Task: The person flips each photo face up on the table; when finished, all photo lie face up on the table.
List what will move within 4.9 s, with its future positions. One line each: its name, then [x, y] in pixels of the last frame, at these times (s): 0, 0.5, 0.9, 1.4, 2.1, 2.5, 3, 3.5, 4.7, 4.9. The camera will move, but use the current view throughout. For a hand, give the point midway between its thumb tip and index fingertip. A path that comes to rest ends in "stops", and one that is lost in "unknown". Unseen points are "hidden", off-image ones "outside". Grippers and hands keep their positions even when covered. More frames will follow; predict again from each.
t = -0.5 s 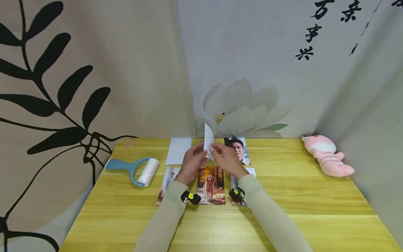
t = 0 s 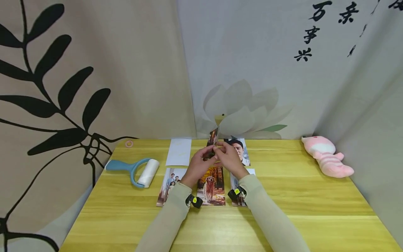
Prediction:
photo of young man in dark sweater: [213, 142] [211, 145] [209, 145] [210, 147] [209, 151] stops
left hand: [213, 150] [202, 149] [193, 151] [195, 152] [196, 152] [196, 152] [184, 150] [172, 147] [169, 144] [166, 145]
right hand: [210, 145] [214, 147] [213, 149] [217, 148] [215, 153] [216, 152] [206, 153] [189, 154] [177, 156] [177, 155]

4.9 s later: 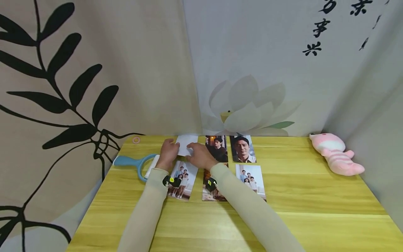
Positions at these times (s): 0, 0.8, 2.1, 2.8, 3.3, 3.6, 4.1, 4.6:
photo of dog in autumn leaves: [186, 146] [186, 140] [200, 142] [198, 143] [193, 142] [191, 143] [190, 148] [190, 148]
left hand: [172, 141] [176, 140] [196, 141] [185, 147] [179, 145] [177, 145] [176, 147] [180, 150]
right hand: [183, 151] [184, 146] [201, 140] [203, 139] [202, 142] [200, 144] [197, 147] [196, 145]

